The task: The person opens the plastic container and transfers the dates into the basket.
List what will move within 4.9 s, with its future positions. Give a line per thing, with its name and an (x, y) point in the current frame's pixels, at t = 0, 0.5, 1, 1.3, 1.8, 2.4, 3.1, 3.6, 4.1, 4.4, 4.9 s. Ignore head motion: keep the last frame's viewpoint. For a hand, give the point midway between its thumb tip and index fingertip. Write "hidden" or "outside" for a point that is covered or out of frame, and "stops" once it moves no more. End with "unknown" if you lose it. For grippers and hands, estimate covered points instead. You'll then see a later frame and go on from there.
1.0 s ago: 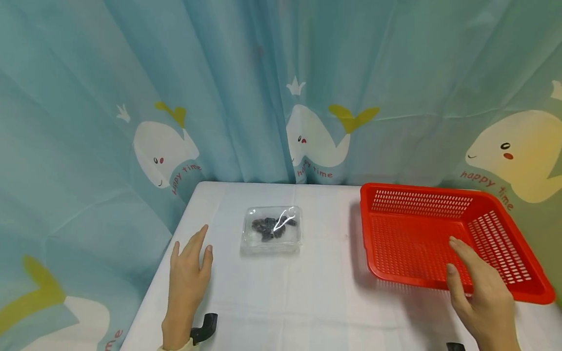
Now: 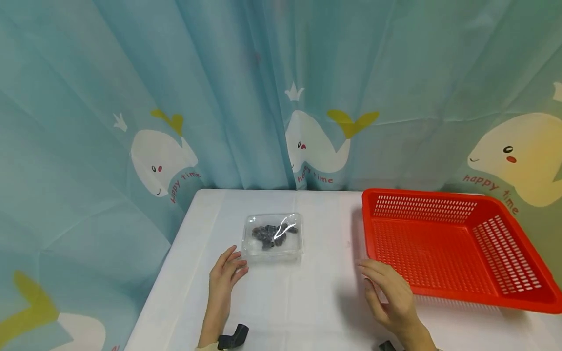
clear plastic clamshell container: (272, 237) (272, 237) (272, 237) (273, 235) (275, 234) (283, 234) (288, 237) stops
left hand: (235, 253) (243, 253) (242, 252) (242, 251) (244, 250) (253, 249) (258, 253) (260, 255) stops
right hand: (363, 277) (311, 271) (285, 258) (271, 255) (256, 255) stops

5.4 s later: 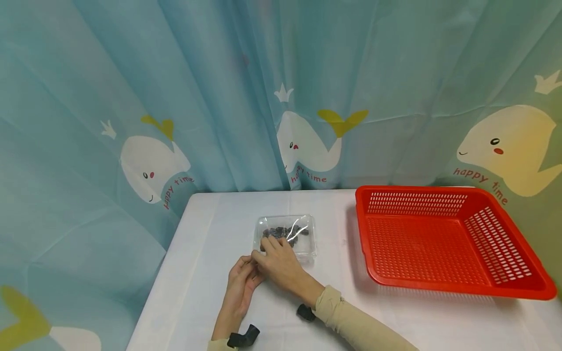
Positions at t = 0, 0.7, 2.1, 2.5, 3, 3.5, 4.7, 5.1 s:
right hand: (256, 259) (257, 256) (300, 258) (310, 253) (313, 254) (313, 251) (311, 239) (310, 214)

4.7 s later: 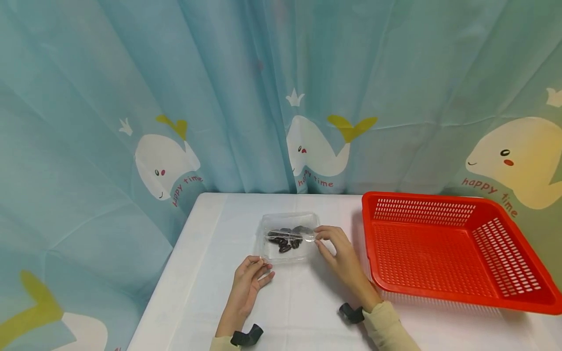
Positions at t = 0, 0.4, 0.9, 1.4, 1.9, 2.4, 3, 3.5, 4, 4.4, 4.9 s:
right hand: (316, 242) (316, 216) (316, 205) (316, 208) (319, 212) (320, 214) (323, 221) (322, 221) (307, 233) (303, 237) (302, 243)

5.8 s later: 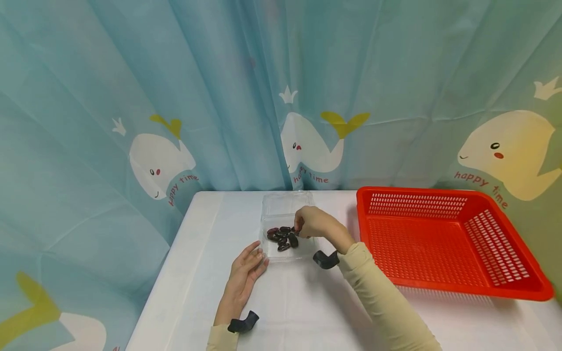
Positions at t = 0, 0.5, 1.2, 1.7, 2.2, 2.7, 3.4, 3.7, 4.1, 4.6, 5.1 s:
dark brown date: (297, 231) (329, 212) (365, 205) (372, 207) (371, 216) (372, 224) stops
right hand: (301, 234) (332, 214) (369, 205) (374, 206) (371, 218) (373, 225) (374, 223) (367, 209) (350, 203) (318, 218) (298, 230)

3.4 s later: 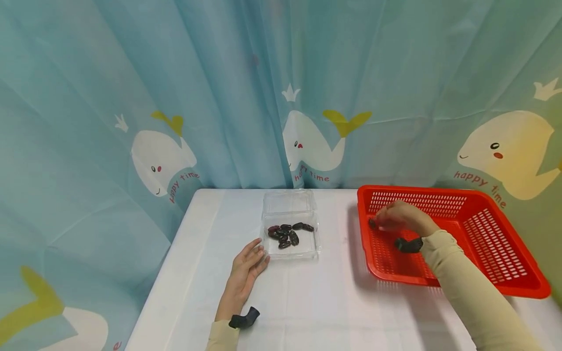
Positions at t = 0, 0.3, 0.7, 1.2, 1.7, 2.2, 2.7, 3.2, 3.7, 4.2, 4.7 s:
right hand: (375, 222) (368, 208) (351, 202) (319, 216) (299, 228) (294, 234) (293, 239) (292, 240) (291, 239) (291, 236) (293, 230)

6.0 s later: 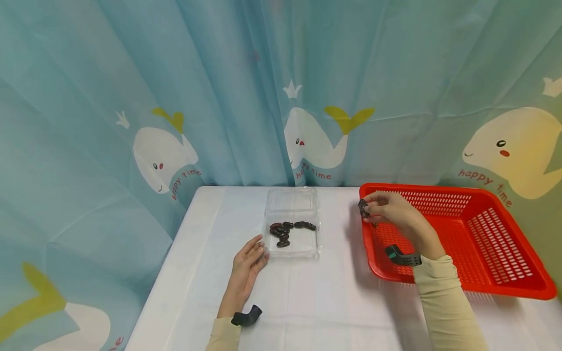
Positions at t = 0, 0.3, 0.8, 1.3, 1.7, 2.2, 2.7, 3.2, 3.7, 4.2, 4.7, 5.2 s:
pair of dark brown dates: (363, 209) (374, 209) (381, 214) (386, 218) (384, 221) stops
right hand: (364, 205) (375, 206) (382, 212) (388, 218) (388, 219) (390, 225) (390, 221) (371, 203) (340, 211) (312, 223) (293, 229) (286, 230)

